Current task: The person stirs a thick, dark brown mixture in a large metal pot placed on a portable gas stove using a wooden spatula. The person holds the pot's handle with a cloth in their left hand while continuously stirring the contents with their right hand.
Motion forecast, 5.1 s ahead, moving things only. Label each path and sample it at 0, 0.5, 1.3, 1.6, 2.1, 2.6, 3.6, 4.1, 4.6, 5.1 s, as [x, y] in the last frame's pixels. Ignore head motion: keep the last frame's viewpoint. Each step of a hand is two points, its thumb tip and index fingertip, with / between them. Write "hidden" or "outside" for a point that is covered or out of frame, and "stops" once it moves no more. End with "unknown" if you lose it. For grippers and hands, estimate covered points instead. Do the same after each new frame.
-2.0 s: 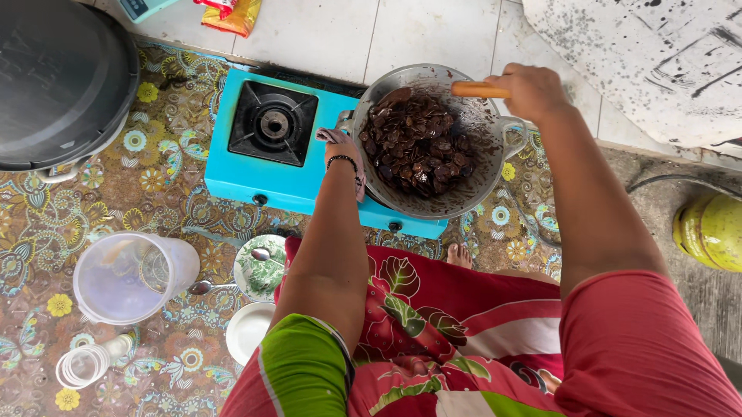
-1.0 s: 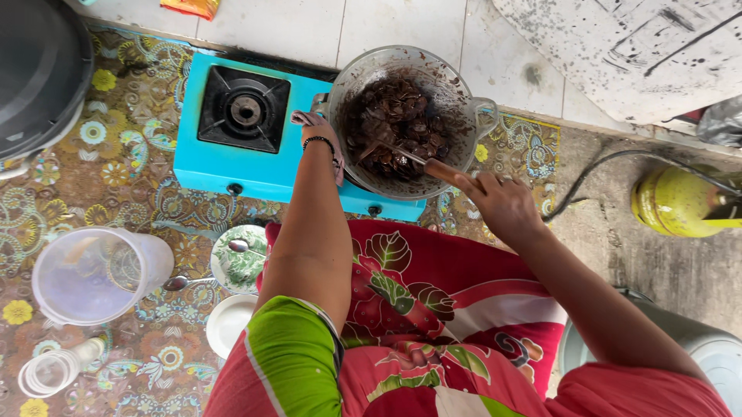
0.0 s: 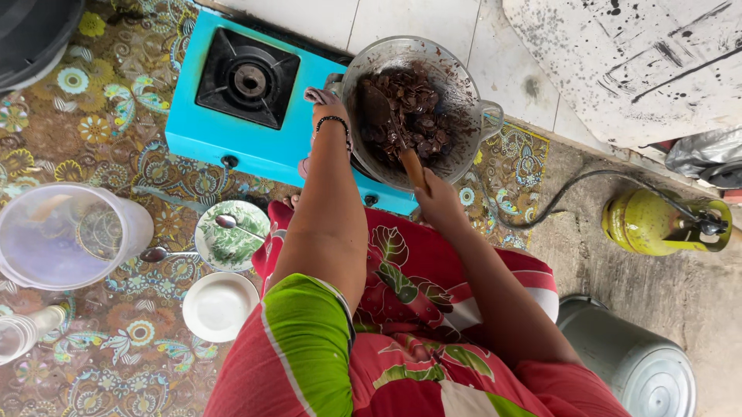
metal spatula with wooden handle: [403, 148] [390, 141] [497, 104] [476, 83] [436, 81] [476, 55] [480, 126] [481, 160] [491, 139] [448, 148]
left hand: [339, 107]/[325, 97] [339, 101]/[323, 94] [335, 100]/[318, 100] [336, 87]/[319, 98] [328, 134]/[319, 96] [327, 139]/[324, 97] [349, 96]/[335, 86] [343, 115]/[325, 91] [337, 103]/[317, 103] [342, 102]/[323, 96]
right hand: [413, 189]/[422, 172] [388, 184]/[400, 163] [517, 135]/[517, 126] [505, 94]/[507, 89] [490, 77]/[442, 80] [516, 59]/[510, 50] [530, 141]/[509, 131] [509, 186]/[506, 177] [509, 150]/[515, 155] [474, 166]/[470, 164]

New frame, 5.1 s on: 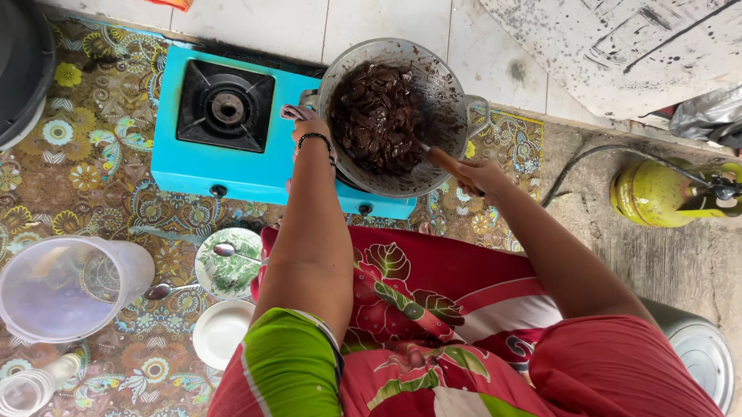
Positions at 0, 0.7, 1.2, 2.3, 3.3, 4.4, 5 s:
metal spatula with wooden handle: [431, 152] [472, 111] [412, 170] [459, 146] [460, 94] [465, 140] [457, 133]
mauve cloth: [301, 118] [300, 120] [301, 117] [299, 111] [285, 110] [283, 120] [284, 111]
left hand: [322, 116]/[302, 113] [318, 126]/[300, 111] [316, 101]/[299, 113] [290, 108]/[286, 102] [290, 110]/[269, 105] [299, 108]/[275, 94] [304, 111]/[281, 89]
right hand: [459, 167]/[457, 165] [492, 144]/[496, 129] [422, 181]/[423, 181] [483, 178]/[481, 160] [491, 120]/[467, 97] [491, 150]/[490, 148] [489, 155]/[488, 147]

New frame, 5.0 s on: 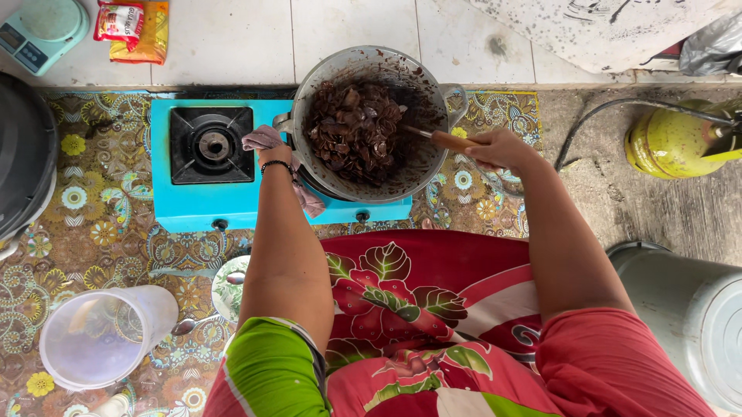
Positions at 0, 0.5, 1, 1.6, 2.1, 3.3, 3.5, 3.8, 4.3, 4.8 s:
metal spatula with wooden handle: [434, 136] [452, 116] [405, 164] [415, 156] [430, 166] [439, 112] [427, 88] [382, 96] [364, 145] [438, 93]
left hand: [289, 140]/[263, 124] [284, 145]/[262, 134] [282, 135]/[266, 124] [284, 135]/[269, 124] [290, 140]/[268, 126] [285, 152]/[254, 146] [283, 148]/[255, 141] [291, 155]/[253, 150] [285, 152]/[266, 135] [287, 157]/[265, 143]
right hand: [469, 152]/[469, 143] [472, 140]/[477, 132] [428, 172]/[431, 172] [448, 162]/[447, 178] [469, 177]/[471, 180] [467, 126]/[463, 119] [459, 114]/[458, 100] [421, 126]/[420, 109] [421, 146]/[395, 151] [467, 128]/[464, 110]

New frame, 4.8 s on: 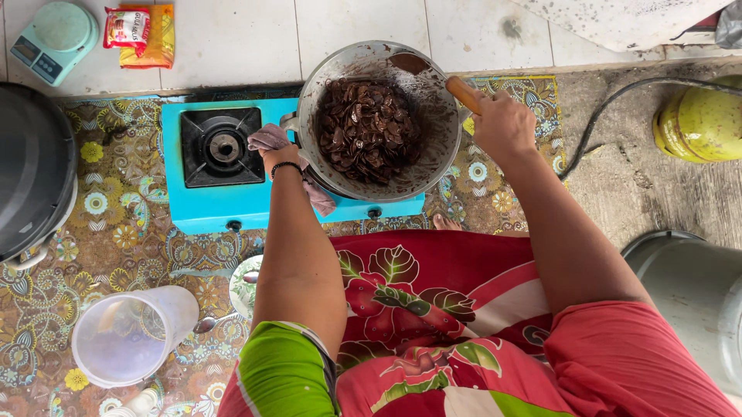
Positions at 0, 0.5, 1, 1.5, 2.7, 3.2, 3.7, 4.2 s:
metal spatula with wooden handle: [446, 81] [458, 149] [434, 178] [427, 171] [450, 83] [416, 64] [389, 57] [375, 53]
left hand: [296, 153]/[273, 140] [296, 161]/[281, 143] [290, 151]/[271, 140] [300, 160]/[270, 155] [299, 152]/[271, 152] [301, 149]/[281, 158] [297, 148]/[259, 147] [297, 148]/[261, 149]
right hand: [478, 116]/[475, 98] [518, 152]/[466, 139] [484, 188]/[462, 193] [464, 169]/[424, 168] [457, 77]/[481, 78] [409, 65]/[450, 66] [415, 42]/[410, 55] [370, 58]/[409, 58]

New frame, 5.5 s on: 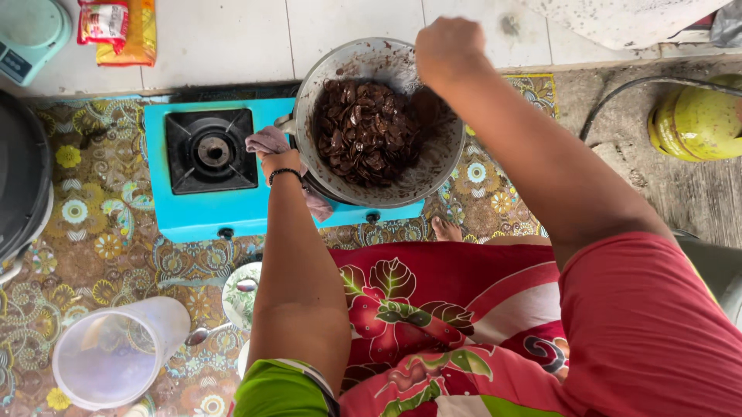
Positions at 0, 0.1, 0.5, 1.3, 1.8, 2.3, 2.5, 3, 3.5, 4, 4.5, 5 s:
metal spatula with wooden handle: [427, 98] [441, 88] [423, 91] [439, 124] [458, 133] [442, 128] [453, 138] [422, 156] [427, 164] [377, 171] [350, 161] [356, 160]
left hand: [293, 155]/[258, 152] [292, 155]/[260, 150] [292, 155]/[255, 155] [293, 153]/[255, 152] [294, 152]/[251, 150] [293, 149]/[258, 150] [297, 147]/[256, 147] [296, 153]/[258, 155] [292, 149]/[266, 147] [292, 148]/[257, 147] [291, 148]/[257, 149] [281, 141]/[258, 143]
right hand: [446, 55]/[448, 71] [452, 42]/[452, 48] [452, 51]/[449, 76] [439, 131]/[453, 84] [481, 89]/[477, 102] [449, 135]/[467, 98] [435, 135]/[458, 105] [432, 126]/[466, 114] [459, 131]/[490, 122] [417, 168]/[443, 182] [386, 173]/[403, 191] [399, 173]/[403, 193]

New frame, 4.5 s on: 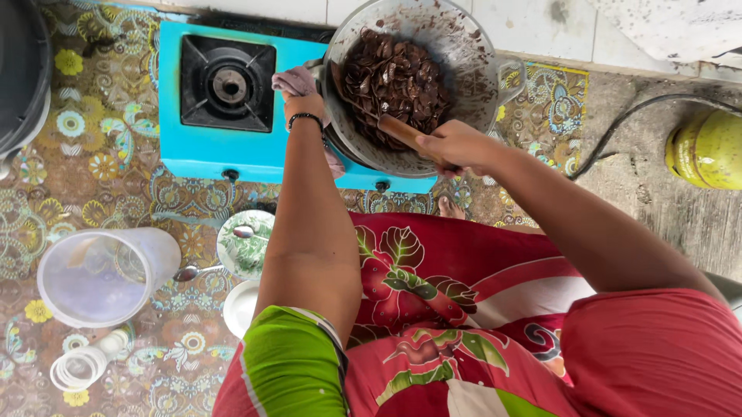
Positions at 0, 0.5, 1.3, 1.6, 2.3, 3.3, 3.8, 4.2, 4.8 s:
metal spatula with wooden handle: [383, 122] [390, 122] [449, 141] [475, 138] [454, 159] [437, 139] [454, 146] [456, 144] [496, 85]
mauve cloth: [299, 87] [297, 86] [311, 151] [308, 160] [299, 168] [280, 164] [299, 173] [306, 164] [253, 110]
left hand: [313, 99]/[277, 94] [306, 90]/[281, 87] [316, 139]/[286, 133] [292, 149]/[279, 144] [273, 168]/[259, 167] [252, 155]/[278, 147] [270, 159]/[307, 164] [280, 145]/[295, 158] [268, 108]/[239, 112]
right hand: [418, 141]/[431, 164] [433, 143]/[431, 166] [474, 181]/[488, 152] [501, 168]/[501, 156] [486, 176]/[485, 168] [475, 169]/[477, 158] [481, 192]/[474, 153] [484, 189]/[483, 154] [516, 121]/[519, 114]

